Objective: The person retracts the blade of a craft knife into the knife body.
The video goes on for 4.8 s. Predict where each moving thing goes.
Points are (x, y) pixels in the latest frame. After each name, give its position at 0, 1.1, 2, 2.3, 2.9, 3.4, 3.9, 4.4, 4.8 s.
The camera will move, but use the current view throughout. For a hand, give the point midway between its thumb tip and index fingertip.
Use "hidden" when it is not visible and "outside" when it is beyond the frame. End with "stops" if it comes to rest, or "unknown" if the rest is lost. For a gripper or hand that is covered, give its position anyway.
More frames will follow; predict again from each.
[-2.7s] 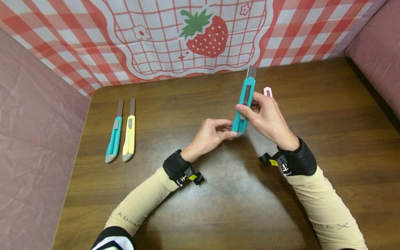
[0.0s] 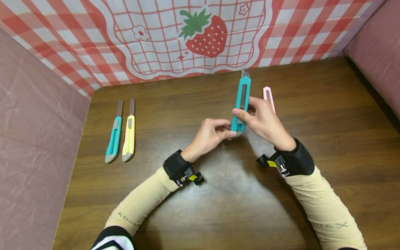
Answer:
left hand: (240, 130) (238, 126) stops

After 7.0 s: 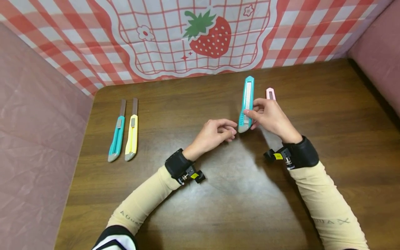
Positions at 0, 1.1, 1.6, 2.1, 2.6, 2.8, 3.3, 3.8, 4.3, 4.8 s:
left hand: (239, 129) (239, 131) (238, 131) (238, 130) (237, 130) (230, 127) (176, 114) (141, 119) (136, 131) (138, 133)
right hand: (249, 111) (258, 110) (259, 111) (260, 111) (257, 109) (251, 106) (246, 106) stops

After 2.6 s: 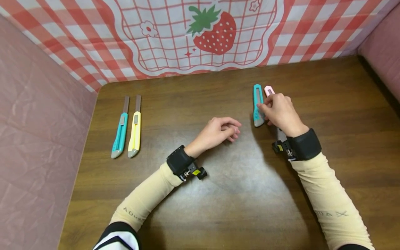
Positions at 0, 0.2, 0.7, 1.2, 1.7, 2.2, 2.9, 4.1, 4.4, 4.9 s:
yellow craft knife: (135, 133) (135, 133) (135, 133) (135, 133) (135, 132) (136, 132) (144, 128) (234, 115) (246, 120) (252, 117)
left hand: (242, 128) (234, 125) (179, 111) (144, 116) (139, 129) (141, 131) (151, 126) (239, 115) (249, 119) (252, 128)
right hand: (262, 107) (256, 104) (250, 104) (250, 105) (249, 106) (250, 106) (251, 105) (251, 102) (252, 105) (258, 102)

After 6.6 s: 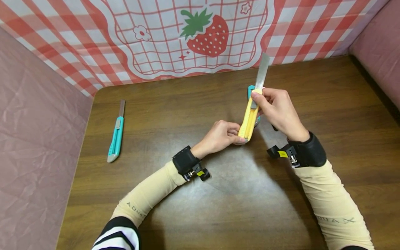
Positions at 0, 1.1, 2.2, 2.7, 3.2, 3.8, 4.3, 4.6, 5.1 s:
yellow craft knife: (251, 115) (250, 111) (250, 114) (248, 111) (248, 110) stops
left hand: (248, 139) (249, 135) (250, 137) (248, 135) (249, 133) stops
right hand: (254, 98) (254, 98) (252, 102) (249, 101) (249, 100) (251, 101) (251, 102) (251, 103) (247, 103)

